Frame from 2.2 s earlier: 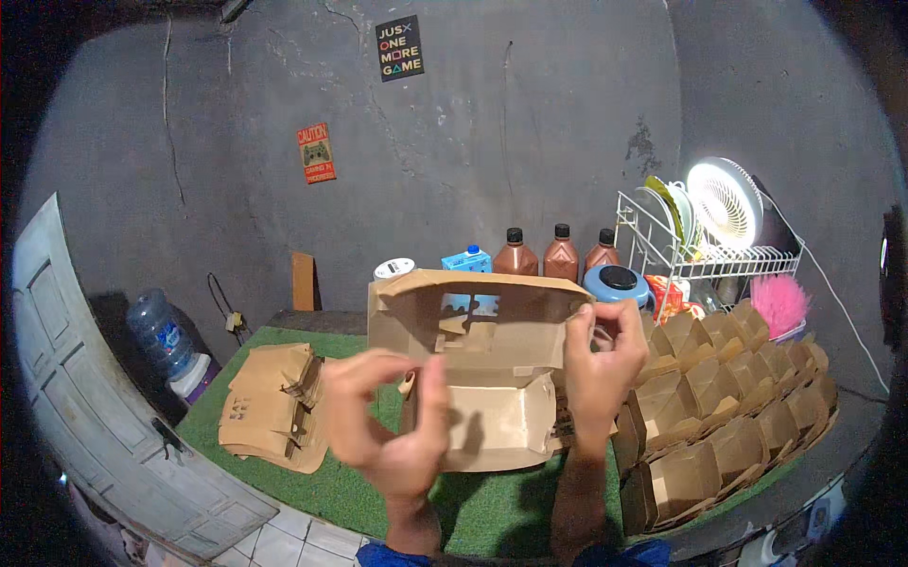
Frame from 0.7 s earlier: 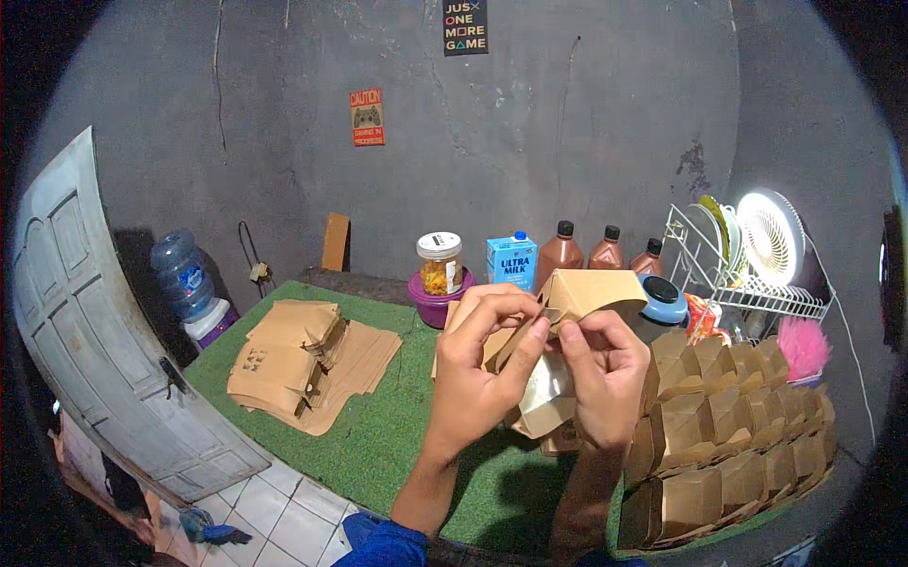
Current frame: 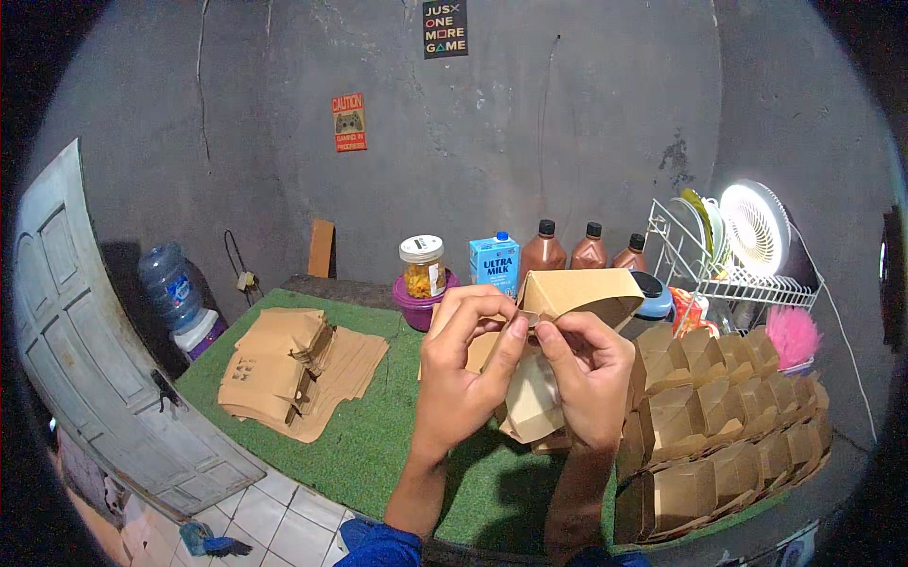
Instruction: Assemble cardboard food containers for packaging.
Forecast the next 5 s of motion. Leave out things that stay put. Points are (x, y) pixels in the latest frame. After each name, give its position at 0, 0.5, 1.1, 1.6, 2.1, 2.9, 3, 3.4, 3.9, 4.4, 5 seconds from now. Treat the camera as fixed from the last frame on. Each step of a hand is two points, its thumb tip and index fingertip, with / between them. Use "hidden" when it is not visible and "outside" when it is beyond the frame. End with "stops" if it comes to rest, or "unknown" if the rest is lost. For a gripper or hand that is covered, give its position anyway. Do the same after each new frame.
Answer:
folded EAT ME cardboard box: (542, 344) (549, 345) (555, 344) (552, 342) (556, 337) (563, 338) (565, 339) (578, 340) (576, 328) (568, 326) (580, 339)
left hand: (522, 323)/(511, 312) (525, 323)/(508, 314) (523, 331)/(508, 321) (520, 334)/(513, 317) (521, 344)/(513, 324) (523, 350)/(525, 326) (523, 352)/(525, 328) (529, 355)/(527, 326) (532, 345)/(527, 310) (534, 326)/(528, 296) (511, 315)/(503, 304)
right hand: (541, 331)/(541, 327) (540, 336)/(535, 329) (540, 341)/(537, 324) (542, 337)/(542, 317) (543, 345)/(539, 321) (546, 345)/(545, 317) (548, 346)/(547, 317) (548, 351)/(553, 319) (548, 338)/(553, 308) (555, 330)/(553, 315) (536, 337)/(543, 314)

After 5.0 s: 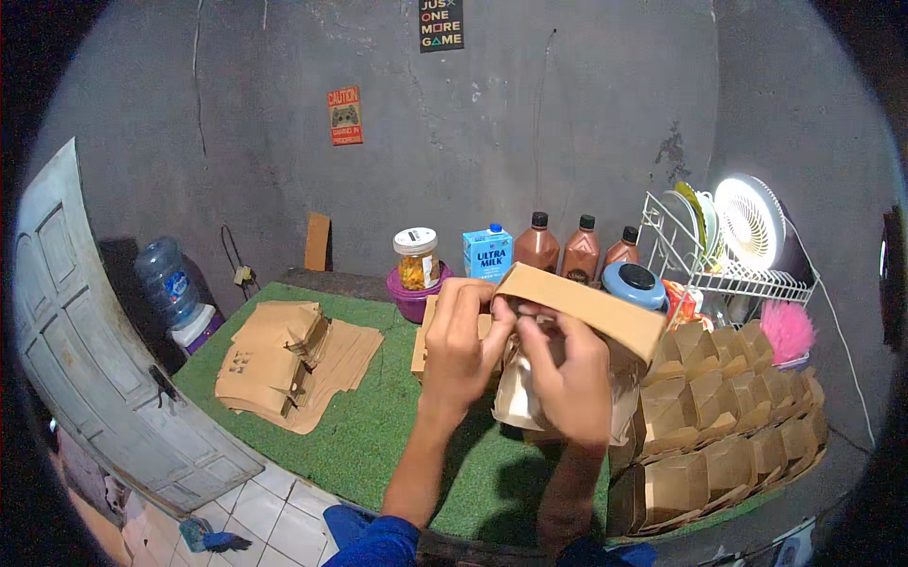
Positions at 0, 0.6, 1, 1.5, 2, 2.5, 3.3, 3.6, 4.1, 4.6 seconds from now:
folded EAT ME cardboard box: (570, 329) (533, 346) (558, 278) (555, 280) (520, 289) (450, 277) (513, 280) (505, 283) (420, 262) (457, 409)
left hand: (503, 306)/(494, 295) (451, 291)/(453, 283) (471, 353)/(478, 288) (511, 360)/(444, 282) (498, 341)/(421, 242) (390, 317)/(457, 265) (408, 294)/(464, 270) (372, 288)/(456, 254) (444, 338)/(303, 252) (458, 424)/(402, 406)
right hand: (526, 327)/(534, 304) (640, 312)/(634, 282) (703, 329)/(690, 285) (658, 358)/(685, 308) (560, 390)/(595, 331) (453, 415)/(457, 358) (524, 385)/(561, 287) (502, 382)/(537, 289) (569, 383)/(596, 350) (596, 522)/(610, 497)

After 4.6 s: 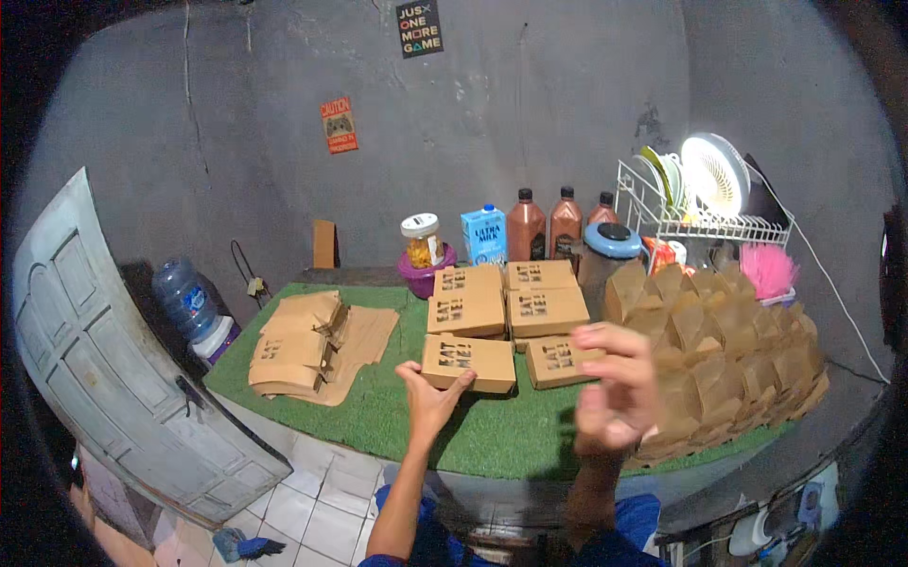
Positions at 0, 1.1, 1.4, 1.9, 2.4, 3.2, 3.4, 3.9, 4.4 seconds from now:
left hand: (472, 373)/(422, 365) (477, 386)/(462, 357) (475, 388)/(459, 358) (479, 385)/(464, 356) (484, 375)/(473, 348) (470, 379)/(465, 354) (462, 378)/(462, 356) (463, 374)/(462, 357) (462, 384)/(446, 356)
right hand: (582, 390)/(589, 368) (537, 457)/(551, 436) (538, 456)/(551, 435) (539, 454)/(552, 435) stops

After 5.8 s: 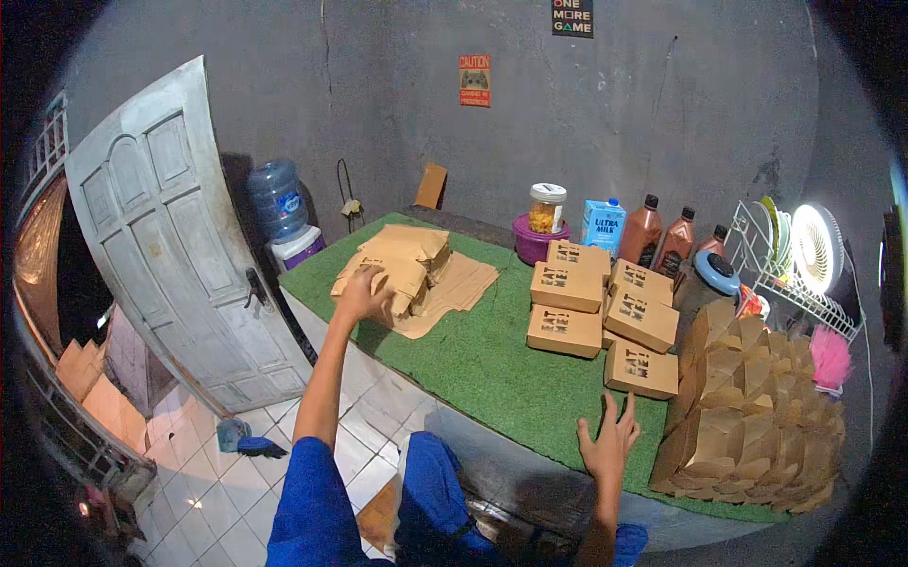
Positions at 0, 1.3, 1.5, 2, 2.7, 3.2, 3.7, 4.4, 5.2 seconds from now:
EAT ME cardboard box blank: (393, 265) (393, 265) (393, 264) (396, 261) (395, 214) (492, 408) (494, 447) (491, 477) (504, 497)
left hand: (396, 292)/(384, 269) (394, 294)/(392, 266) (406, 286)/(396, 259) (407, 284)/(399, 265) (351, 243)/(361, 230) (396, 416)/(417, 404) (405, 444)/(416, 433) (520, 515)/(531, 484) (506, 485)/(520, 465)
right hand: (584, 425)/(613, 395) (581, 429)/(600, 409) (582, 429)/(602, 409) (582, 430)/(601, 410) (583, 431)/(601, 410) (559, 446)/(584, 415) (570, 469)/(576, 462) (539, 486)/(543, 473) (537, 487)/(540, 475)

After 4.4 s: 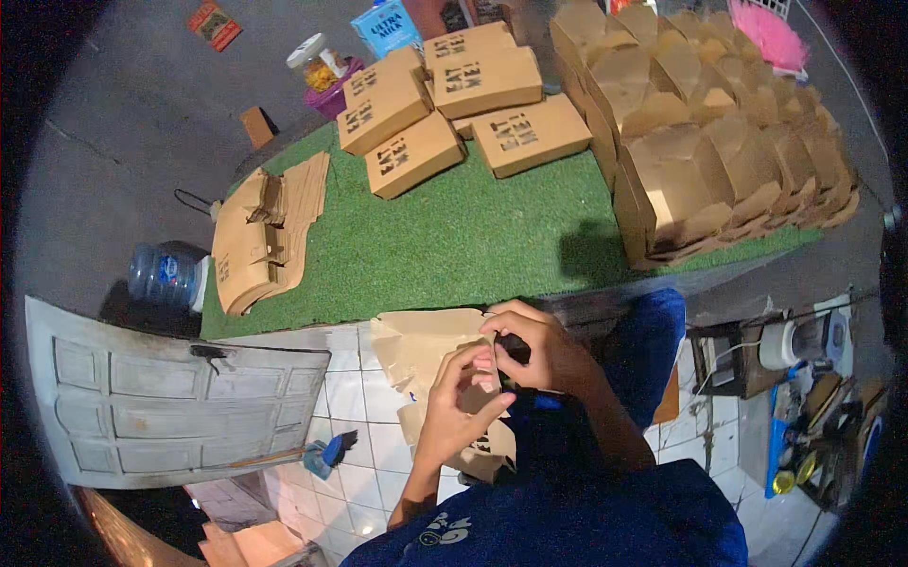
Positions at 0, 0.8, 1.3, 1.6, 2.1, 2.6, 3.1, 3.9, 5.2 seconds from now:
EAT ME cardboard box blank: (437, 376) (463, 392) (422, 394) (471, 442) (491, 439) (480, 416) (484, 415) (436, 388) (460, 324)
left hand: (504, 389)/(489, 349) (459, 373)/(458, 341) (442, 352)/(451, 325) (470, 405)/(481, 385) (494, 415)/(503, 398) (482, 396)/(482, 364) (486, 396)/(487, 358) (425, 384)/(404, 316) (473, 388)/(466, 325)
right hand: (498, 348)/(489, 331) (492, 354)/(481, 343) (485, 341)/(480, 330) (505, 401)/(500, 391) (519, 415)/(519, 405) (504, 387)/(508, 376) (509, 402)/(504, 383) (478, 433)/(456, 437) (499, 370)/(517, 356)

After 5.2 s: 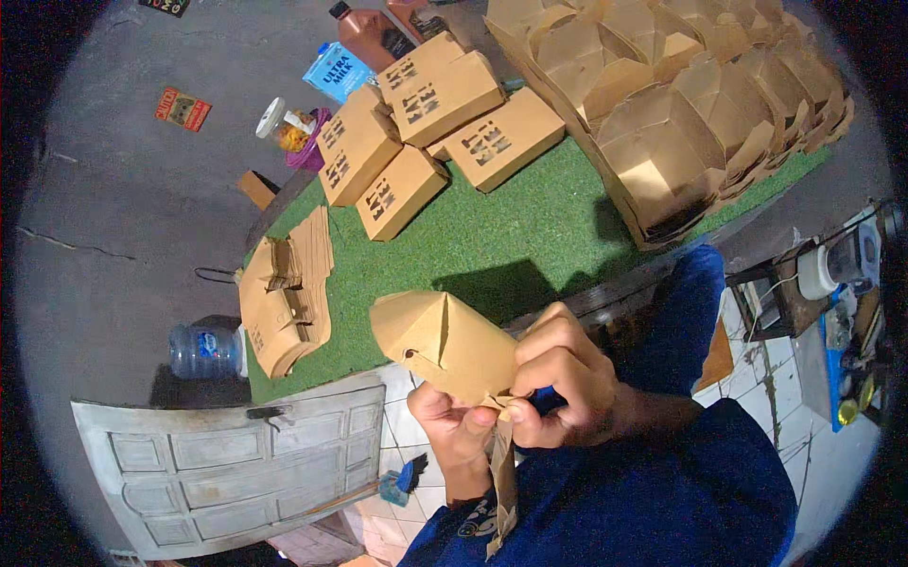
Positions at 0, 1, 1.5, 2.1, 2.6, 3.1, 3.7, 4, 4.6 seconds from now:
EAT ME cardboard box blank: (461, 366) (471, 338) (485, 392) (407, 314) (405, 340) (378, 315) (395, 315) (385, 316) (386, 293)
left hand: (484, 425)/(474, 360) (496, 401)/(464, 353) (471, 507)/(484, 489) (427, 405)/(435, 390) (447, 394)/(444, 362) (467, 382)/(459, 367) (473, 360)/(485, 330) (472, 378)/(480, 321) (489, 372)/(483, 349)
right hand: (506, 403)/(520, 387) (512, 383)/(506, 335) (561, 388)/(512, 256) (517, 358)/(496, 312) (516, 370)/(511, 370) (486, 390)/(472, 378) (488, 362)/(504, 343) (483, 375)/(499, 363) (502, 370)/(513, 360)

